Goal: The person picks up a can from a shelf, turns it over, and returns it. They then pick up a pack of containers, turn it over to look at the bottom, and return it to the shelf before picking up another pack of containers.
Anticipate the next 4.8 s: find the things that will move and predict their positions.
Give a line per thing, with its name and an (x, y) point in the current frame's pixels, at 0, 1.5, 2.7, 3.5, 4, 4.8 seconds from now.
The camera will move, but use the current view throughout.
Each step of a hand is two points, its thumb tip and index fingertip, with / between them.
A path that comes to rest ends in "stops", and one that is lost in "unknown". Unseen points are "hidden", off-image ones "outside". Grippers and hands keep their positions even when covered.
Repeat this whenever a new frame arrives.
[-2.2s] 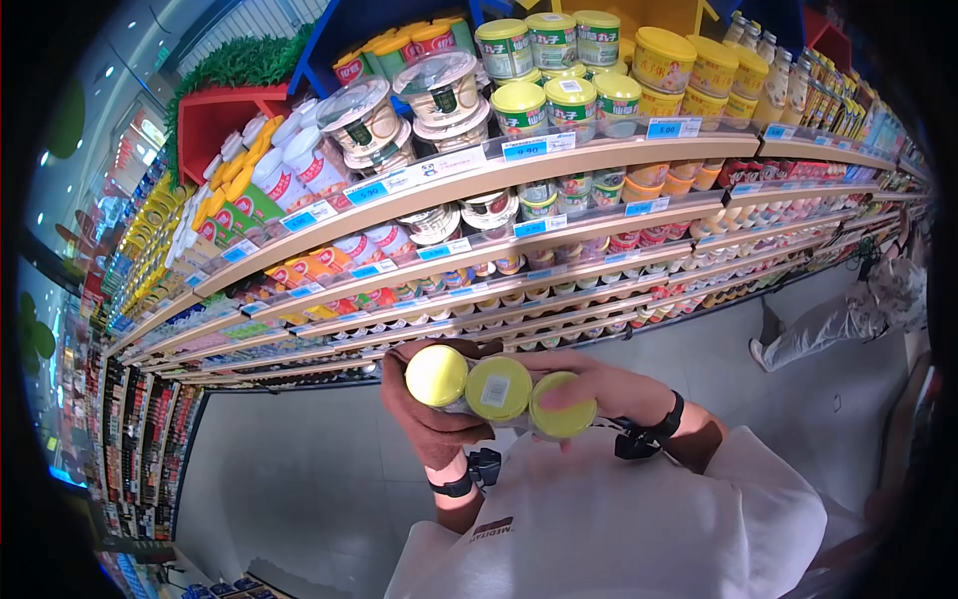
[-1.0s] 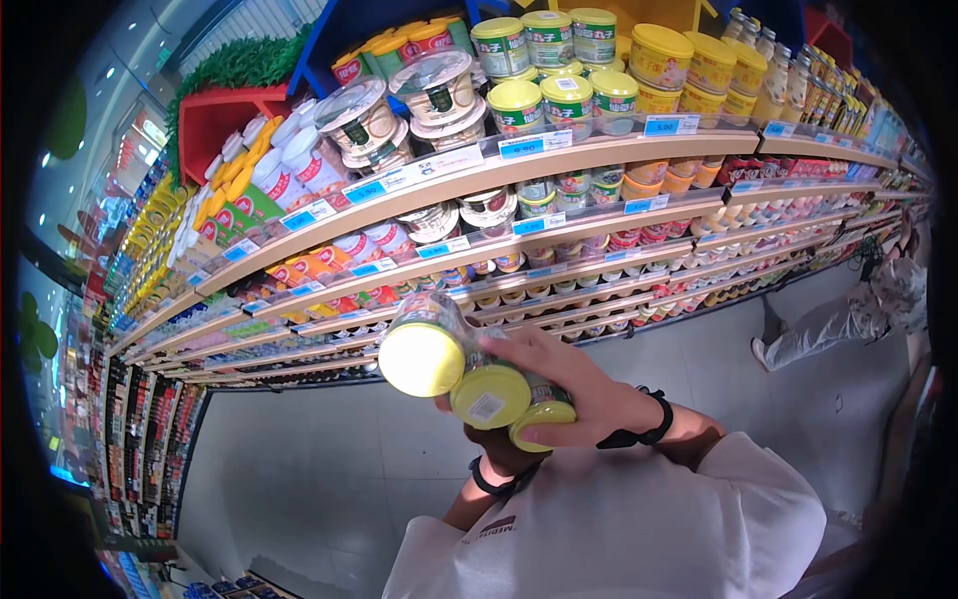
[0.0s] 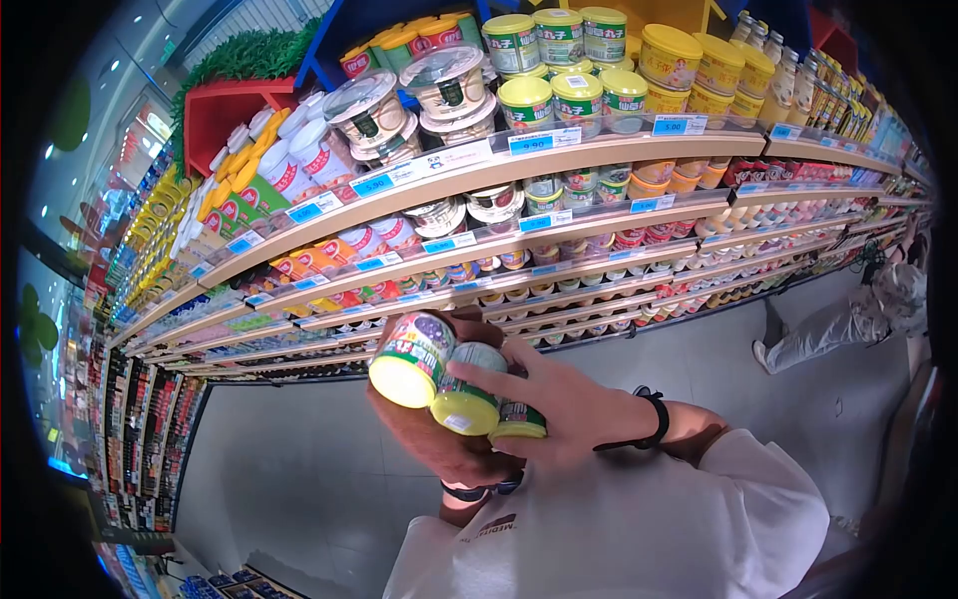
three-pack of green cans with yellow lids: (472, 389) (483, 408) (503, 348) (510, 342) (518, 332) (531, 331)
brown cleaning cloth: (437, 427) (439, 341) (498, 410) (480, 404) (489, 408) (503, 404)
left hand: (393, 372)/(430, 325) (416, 399)/(421, 326) (547, 377)/(524, 335) (476, 355)/(489, 314) (517, 386)/(509, 340) (537, 393)/(520, 366)
right hand: (501, 445)/(455, 368) (518, 449)/(457, 400) (526, 397)/(500, 293) (554, 380)/(497, 307) (558, 367)/(511, 287) (567, 372)/(524, 290)

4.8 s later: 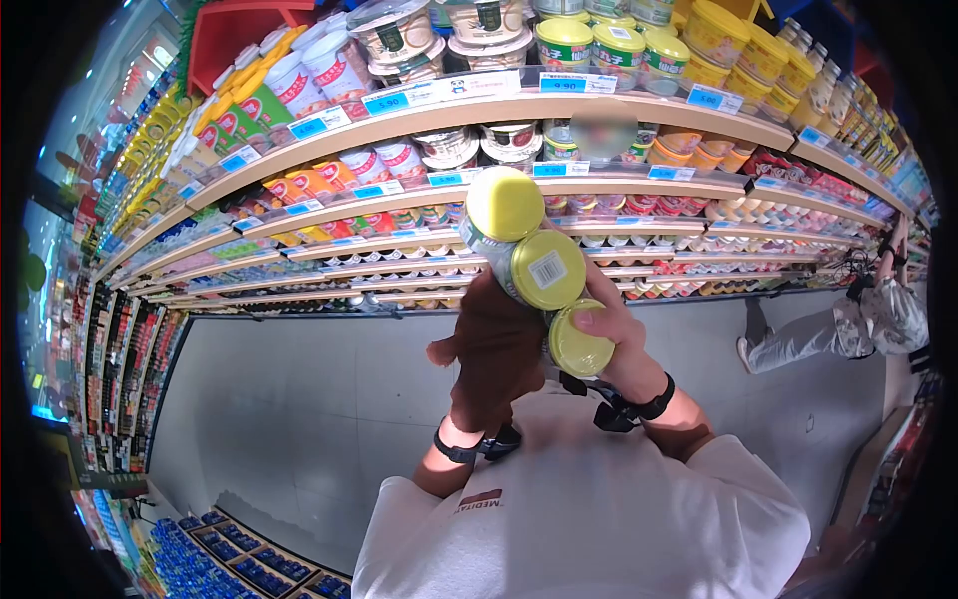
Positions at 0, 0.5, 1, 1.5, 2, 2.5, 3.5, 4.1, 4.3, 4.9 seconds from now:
three-pack of green cans with yellow lids: (543, 271) (520, 297) (491, 356) (499, 341) (510, 303) (560, 247) (504, 327) (478, 301) (484, 305) (486, 275)
brown cleaning cloth: (494, 352) (473, 350) (404, 256) (432, 336) (474, 355) (530, 375) (478, 255) (430, 335) (433, 340) (463, 359)
left hand: (532, 345)/(517, 313) (534, 298)/(477, 247) (340, 267)/(399, 217) (417, 288)/(418, 247) (535, 309)/(458, 259) (616, 341)/(521, 253) (437, 284)/(464, 244) (417, 277)/(420, 253) (438, 287)/(424, 252) (484, 337)/(441, 268)
right hand: (581, 319)/(539, 229) (533, 352)/(533, 240) (517, 414)/(479, 309) (523, 394)/(500, 280) (529, 359)/(521, 244) (567, 307)/(579, 197) (532, 372)/(495, 277) (496, 388)/(504, 282) (496, 393)/(502, 287) (495, 363)/(517, 266)

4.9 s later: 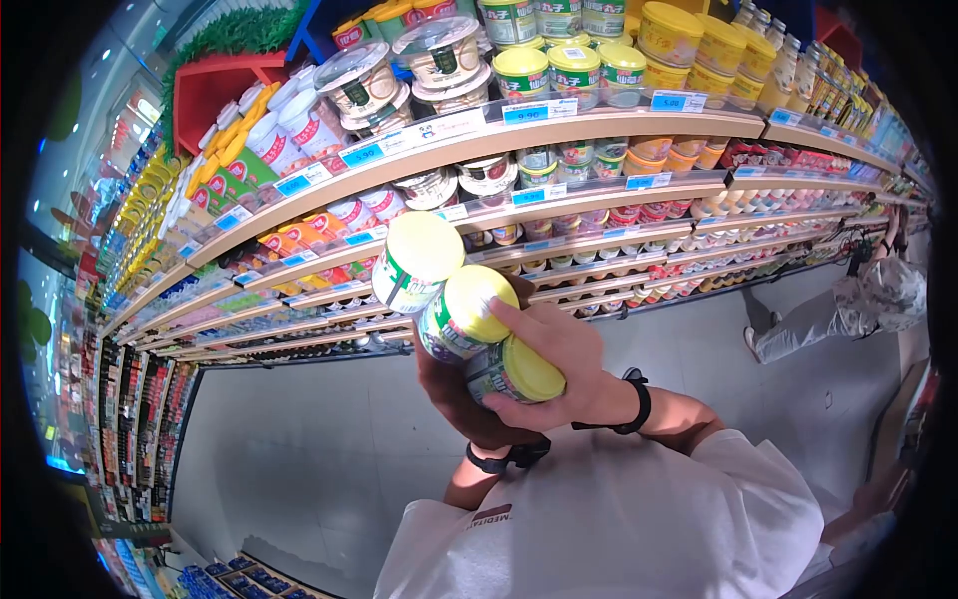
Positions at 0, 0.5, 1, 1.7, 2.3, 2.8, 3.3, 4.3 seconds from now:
three-pack of green cans with yellow lids: (467, 314) (446, 357) (467, 353) (510, 296) (504, 325) (491, 370) (518, 358) (501, 341)
brown cleaning cloth: (457, 392) (402, 357) (419, 377) (490, 369) (466, 365) (408, 349) (405, 356) (455, 371)
left hand: (470, 372)/(430, 309) (477, 377)/(398, 305) (444, 329)/(415, 289) (556, 342)/(464, 280) (518, 326)/(450, 259) (467, 313)/(447, 265) (502, 379)/(460, 302) (463, 350)/(400, 281)
right hand: (487, 393)/(492, 304) (488, 404)/(470, 321) (508, 446)/(463, 333) (530, 421)/(529, 249) (533, 438)/(519, 281) (563, 464)/(487, 321) (636, 383)/(497, 312) (540, 452)/(512, 292)

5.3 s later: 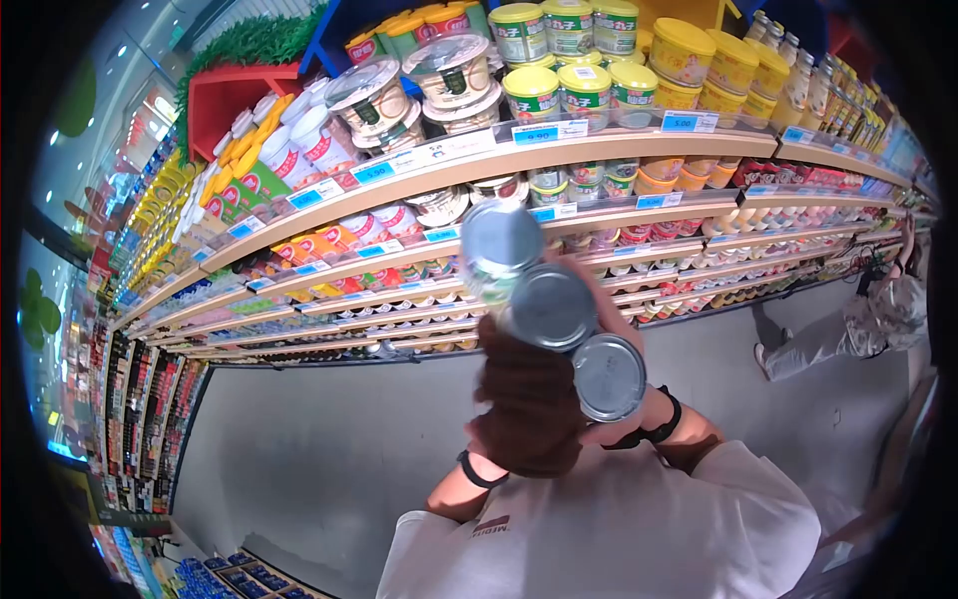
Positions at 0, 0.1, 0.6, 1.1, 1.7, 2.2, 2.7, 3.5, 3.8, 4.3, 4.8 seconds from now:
three-pack of green cans with yellow lids: (548, 305) (532, 316) (537, 376) (548, 348) (597, 294) (637, 105) (584, 31) (575, 50) (573, 49) (582, 49) (582, 49)
brown cleaning cloth: (527, 401) (515, 396) (459, 371) (478, 382) (530, 373) (528, 379) (526, 392) (538, 391) (547, 386) (551, 380) (556, 383)
left hand: (591, 413)/(541, 315) (569, 393)/(504, 299) (535, 409)/(495, 302) (541, 419)/(515, 326) (581, 359)/(543, 316) (578, 395)/(575, 371) (582, 394)/(563, 397) (567, 410)/(571, 394) (590, 393)/(576, 397) (604, 376)/(584, 390) (603, 389)/(579, 386)
right hand: (574, 455)/(566, 259) (573, 459)/(541, 278) (600, 421)/(534, 336) (642, 341)/(552, 328) (588, 313)/(590, 294) (614, 146)/(628, 67) (557, 53)/outside (553, 78)/(550, 18) (549, 71)/(545, 12) outside (586, 20)/outside

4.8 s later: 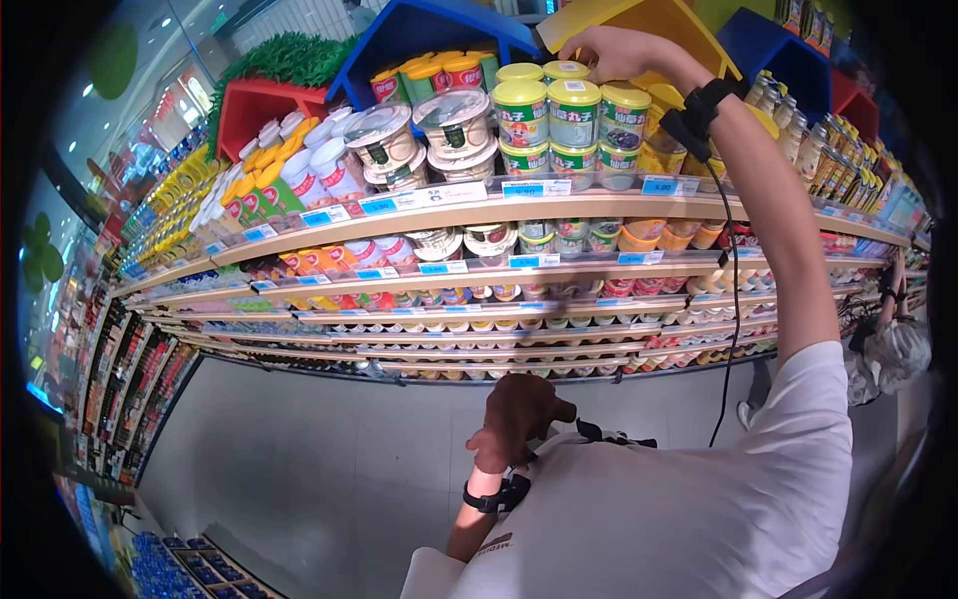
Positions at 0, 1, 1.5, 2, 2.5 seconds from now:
brown cleaning cloth: (518, 416) (517, 421) (520, 419) (505, 404) (451, 384)
three-pack of green cans with yellow lids: (564, 72) (572, 71) (588, 34) (671, 19) (592, 237)
left hand: (561, 427)/(540, 422) (559, 423)/(545, 429) (552, 433)/(545, 428) (535, 420)/(545, 398) (484, 389)/(487, 355)
right hand: (585, 83)/(564, 59) (585, 77)/(567, 66) (590, 49)/(576, 14) (645, 11)/outside (639, 281)/(644, 150)

